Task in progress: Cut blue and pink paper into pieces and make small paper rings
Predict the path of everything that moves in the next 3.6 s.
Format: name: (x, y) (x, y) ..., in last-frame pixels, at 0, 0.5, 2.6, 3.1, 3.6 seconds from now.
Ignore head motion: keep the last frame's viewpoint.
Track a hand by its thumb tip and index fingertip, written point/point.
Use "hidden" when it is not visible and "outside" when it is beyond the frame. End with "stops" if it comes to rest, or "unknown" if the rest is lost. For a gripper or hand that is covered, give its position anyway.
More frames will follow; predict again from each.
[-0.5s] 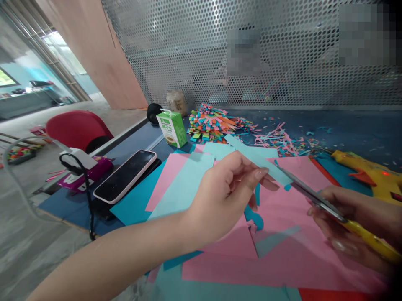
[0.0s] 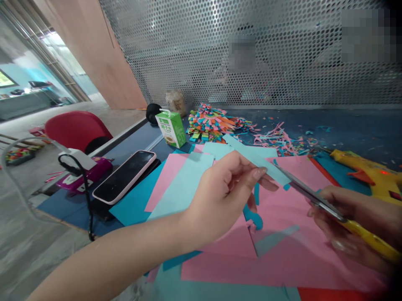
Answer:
scissors with yellow and red handles: (329, 210) (329, 210) (316, 209) stops
tapered light blue paper piece: (259, 160) (258, 158) (277, 180) (275, 178) (281, 182)
left hand: (267, 168)/(256, 181) (267, 166)/(253, 182) (278, 178)/(270, 195) (288, 178)/(271, 196) (295, 183)/(277, 201)

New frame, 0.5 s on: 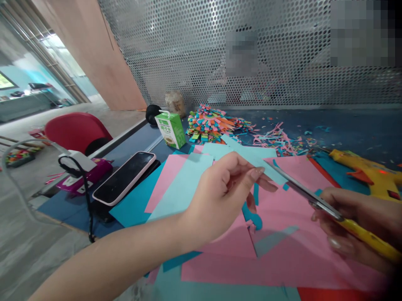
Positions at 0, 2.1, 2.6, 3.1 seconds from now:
scissors with yellow and red handles: (328, 210) (315, 209) stops
tapered light blue paper piece: (256, 159) (276, 180) (274, 178) (279, 182)
left hand: (266, 166)/(252, 182) (277, 178)/(269, 195) (286, 178)/(270, 196) (294, 183)/(275, 201)
right hand: (314, 236)/(317, 222) (299, 223)/(326, 231) unknown

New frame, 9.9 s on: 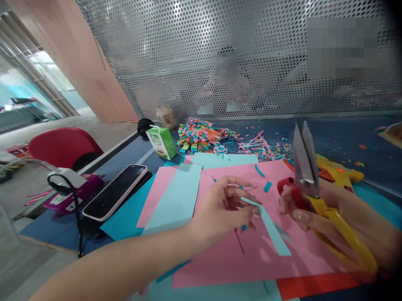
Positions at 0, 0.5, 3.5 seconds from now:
scissors with yellow and red handles: (296, 191) (311, 190) hidden
light blue paper strip: (269, 226) (265, 204) (272, 220)
left hand: (260, 217)/(247, 188) (260, 208)/(247, 188) (292, 226)/(274, 227)

